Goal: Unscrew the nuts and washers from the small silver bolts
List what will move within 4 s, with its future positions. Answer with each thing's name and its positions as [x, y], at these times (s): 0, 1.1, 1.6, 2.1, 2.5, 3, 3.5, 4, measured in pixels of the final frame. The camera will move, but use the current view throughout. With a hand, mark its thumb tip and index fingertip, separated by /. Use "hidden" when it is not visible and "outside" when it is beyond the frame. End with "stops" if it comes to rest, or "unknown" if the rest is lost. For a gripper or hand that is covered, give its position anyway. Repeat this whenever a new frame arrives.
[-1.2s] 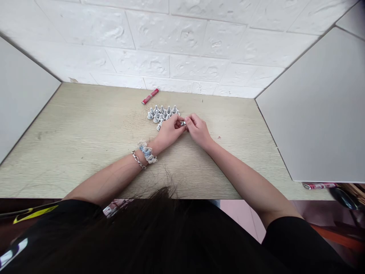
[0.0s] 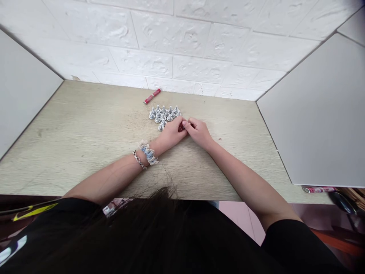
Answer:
right hand: [182, 122]/[189, 130] [183, 124]/[190, 131] [183, 124]/[191, 131] [187, 119]/[191, 125] [185, 125]/[185, 123] [183, 122]/[190, 132] [184, 125]/[184, 123] [185, 126]/[185, 122]

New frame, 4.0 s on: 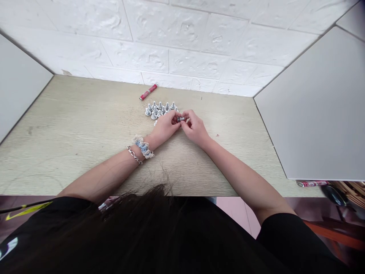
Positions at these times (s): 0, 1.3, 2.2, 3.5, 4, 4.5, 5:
left hand: [180, 123]/[182, 118] [183, 126]/[184, 124] [183, 127]/[183, 126] [183, 127]/[184, 126] [182, 126]/[184, 126] [181, 124]/[182, 121] [181, 124]/[183, 122]
right hand: [182, 123]/[181, 119] [180, 120]/[186, 124] [181, 121]/[186, 124] [182, 121]/[187, 125] [181, 123]/[186, 124] [183, 122]/[180, 120] [181, 121]/[182, 123]

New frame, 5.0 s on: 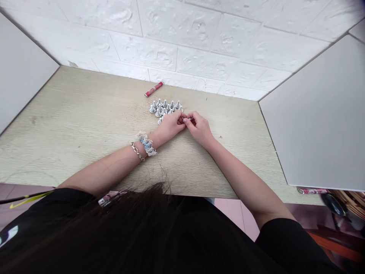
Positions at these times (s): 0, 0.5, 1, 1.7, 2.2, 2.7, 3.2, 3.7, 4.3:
right hand: [185, 120]/[186, 122] [185, 118]/[193, 126] [186, 122]/[187, 121] [186, 119]/[190, 124] [187, 119]/[190, 125] [187, 119]/[190, 124] [185, 121]/[184, 120] [185, 120]/[189, 122] [185, 121]/[185, 120]

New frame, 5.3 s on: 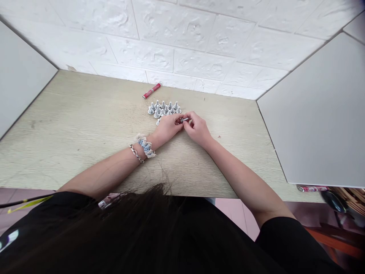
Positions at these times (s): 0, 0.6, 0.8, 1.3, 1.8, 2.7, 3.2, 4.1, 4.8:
right hand: [185, 123]/[183, 120] [184, 122]/[187, 124] [183, 120]/[186, 127] [185, 122]/[184, 120] [184, 122]/[182, 120] [184, 122]/[183, 122] [184, 123]/[184, 123] [185, 124]/[184, 121] [185, 123]/[184, 126]

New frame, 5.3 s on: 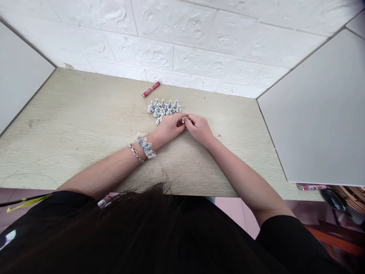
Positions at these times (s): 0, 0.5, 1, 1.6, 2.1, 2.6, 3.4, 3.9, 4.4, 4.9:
left hand: [183, 124]/[189, 117] [184, 123]/[189, 118] [184, 125]/[188, 122] [185, 125]/[188, 122] [185, 125]/[188, 123] [185, 125]/[188, 123] [184, 125]/[188, 123] [184, 124]/[188, 123] [183, 124]/[188, 123] [184, 126]/[185, 127]

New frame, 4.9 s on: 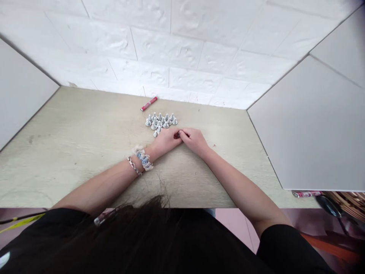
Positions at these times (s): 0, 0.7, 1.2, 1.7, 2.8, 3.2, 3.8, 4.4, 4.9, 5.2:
small silver bolt with nut and washer: [180, 134] [202, 133] [220, 133] stops
small silver bolt with nut and washer: [174, 120] [174, 120] [173, 120] [192, 123] [184, 131] [184, 134] [187, 130] [187, 131] [186, 132] [185, 135]
left hand: [181, 138]/[182, 138] [183, 143]/[177, 146] [184, 142]/[177, 146] [185, 142]/[181, 145] [184, 135]/[186, 128] [186, 137]/[188, 132] [186, 130]/[189, 132] [187, 132]/[187, 130] [186, 131]/[181, 137] [183, 132]/[185, 138]
right hand: [180, 132]/[181, 140] [195, 131]/[190, 119] [174, 123]/[172, 119] [193, 121]/[193, 123] [185, 128]/[184, 136] [185, 130]/[186, 138] [185, 133]/[182, 129] [184, 133]/[183, 129] [184, 135]/[181, 133] [183, 139]/[179, 132]

